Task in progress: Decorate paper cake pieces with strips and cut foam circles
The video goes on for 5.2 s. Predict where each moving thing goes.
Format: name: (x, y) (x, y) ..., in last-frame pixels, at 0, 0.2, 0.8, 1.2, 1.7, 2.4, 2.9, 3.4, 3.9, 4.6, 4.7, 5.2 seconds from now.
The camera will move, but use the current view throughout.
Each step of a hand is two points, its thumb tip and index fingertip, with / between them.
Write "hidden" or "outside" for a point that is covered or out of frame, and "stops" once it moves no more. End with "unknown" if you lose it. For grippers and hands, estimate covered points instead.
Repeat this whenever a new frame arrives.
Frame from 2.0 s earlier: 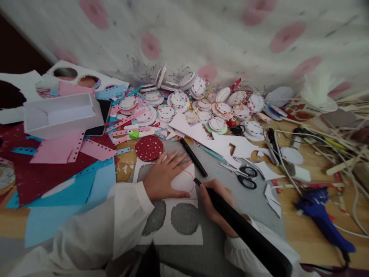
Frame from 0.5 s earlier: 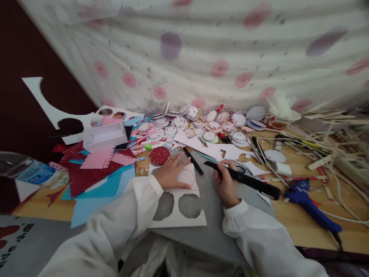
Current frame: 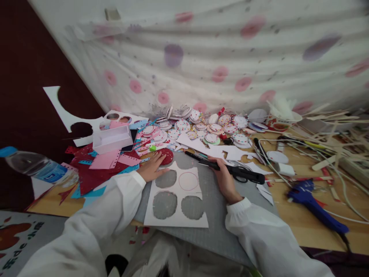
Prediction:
black utility knife: (232, 170) (235, 173) (226, 171) (212, 185) (207, 186) (205, 188) (208, 187) (211, 193) (213, 194) (209, 198) (210, 196) (214, 199)
white foam sheet with circular holes: (178, 192) (178, 192) (194, 190) (193, 195) (193, 197) (192, 197) (193, 197) (191, 195) (189, 195) (184, 194) stops
left hand: (169, 169)/(165, 156) (174, 171)/(171, 153) (190, 193)/(188, 164) (189, 191)/(188, 161) (190, 187)/(188, 161) (190, 187)/(188, 161) (190, 189)/(188, 161) (187, 191)/(189, 162) (185, 194)/(190, 163) (180, 194)/(190, 164) (179, 193)/(189, 164) (180, 191)/(190, 164)
right hand: (218, 160)/(210, 161) (220, 160)/(213, 159) (202, 162)/(204, 162) (193, 172)/(193, 171) (191, 176)/(189, 173) (189, 176)/(188, 174) (191, 177)/(190, 175) (191, 181)/(191, 180) (192, 184)/(190, 183) (190, 186)/(187, 186) (190, 186)/(187, 186) (193, 188)/(190, 187)

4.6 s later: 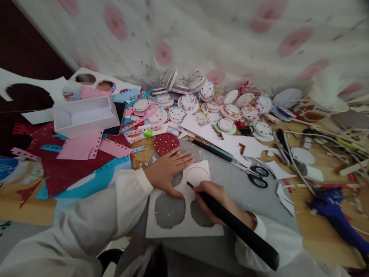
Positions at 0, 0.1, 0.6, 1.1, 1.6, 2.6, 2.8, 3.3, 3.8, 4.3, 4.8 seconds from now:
black utility knife: (231, 221) (232, 217) (237, 223) (243, 211) (249, 197) (277, 181) (255, 195) (228, 203) (224, 211) (232, 208) (234, 210)
white foam sheet with circular holes: (187, 195) (187, 194) (188, 194) (188, 194) (188, 194) (197, 193) (199, 192) (194, 192) stops
left hand: (185, 201)/(198, 162) (184, 200)/(197, 161) (184, 197)/(197, 161) (184, 199)/(197, 162) (183, 198)/(197, 161) (194, 197)/(196, 158) (198, 195)/(196, 157) (195, 190)/(195, 157) (194, 190)/(195, 157) (195, 192)/(195, 157) (196, 194)/(195, 157)
right hand: (200, 196)/(197, 197) (200, 195)/(197, 196) (204, 199)/(202, 200) (210, 197)/(206, 201) (215, 197)/(212, 199) (231, 166)/(233, 167) (214, 175)/(216, 176) (200, 181)/(203, 179) (198, 191)/(202, 196) (201, 186)/(206, 190) (202, 192)/(212, 197)

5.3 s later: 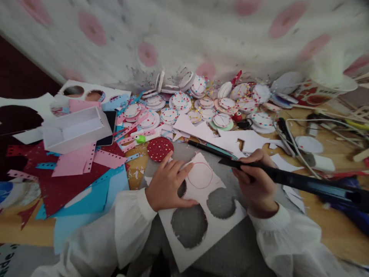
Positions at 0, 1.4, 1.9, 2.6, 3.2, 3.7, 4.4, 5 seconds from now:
black utility knife: (285, 178) (225, 210) (220, 223) (219, 227) (222, 231) (225, 235) (234, 226) (232, 231)
white foam sheet with circular holes: (200, 201) (205, 207) (202, 206) (202, 206) (203, 205) (201, 206) (201, 205) (202, 203)
left hand: (200, 204)/(193, 165) (187, 200)/(185, 171) (187, 198)/(185, 170) (186, 197)/(185, 171) (189, 201)/(185, 170) (187, 202)/(186, 170) stops
right hand: (243, 165)/(244, 168) (192, 188)/(194, 189) (189, 195)/(189, 194) (187, 197)/(188, 198) (191, 204)/(192, 209) (191, 206)/(191, 209) (197, 209)/(196, 212) (198, 212)/(205, 221)

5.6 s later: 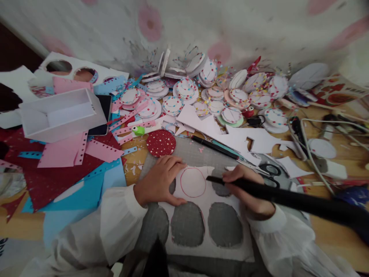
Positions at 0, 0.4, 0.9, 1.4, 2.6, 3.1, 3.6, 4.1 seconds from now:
black utility knife: (277, 196) (298, 195) (236, 221) (229, 234) (228, 240) (227, 241) (231, 239) (236, 236)
white foam sheet with circular holes: (206, 203) (210, 202) (213, 213) (211, 211) (210, 211) (210, 212) stops
left hand: (187, 205)/(187, 167) (196, 201)/(186, 169) (184, 209)/(189, 176) (187, 204)/(191, 175) (182, 181)/(191, 175) stops
right hand: (225, 183)/(225, 186) (234, 169)/(236, 167) (194, 190)/(200, 192) (192, 195)/(195, 197) (192, 197)/(195, 199) (191, 198)/(194, 201) (193, 199)/(194, 203) (195, 204)/(198, 208)

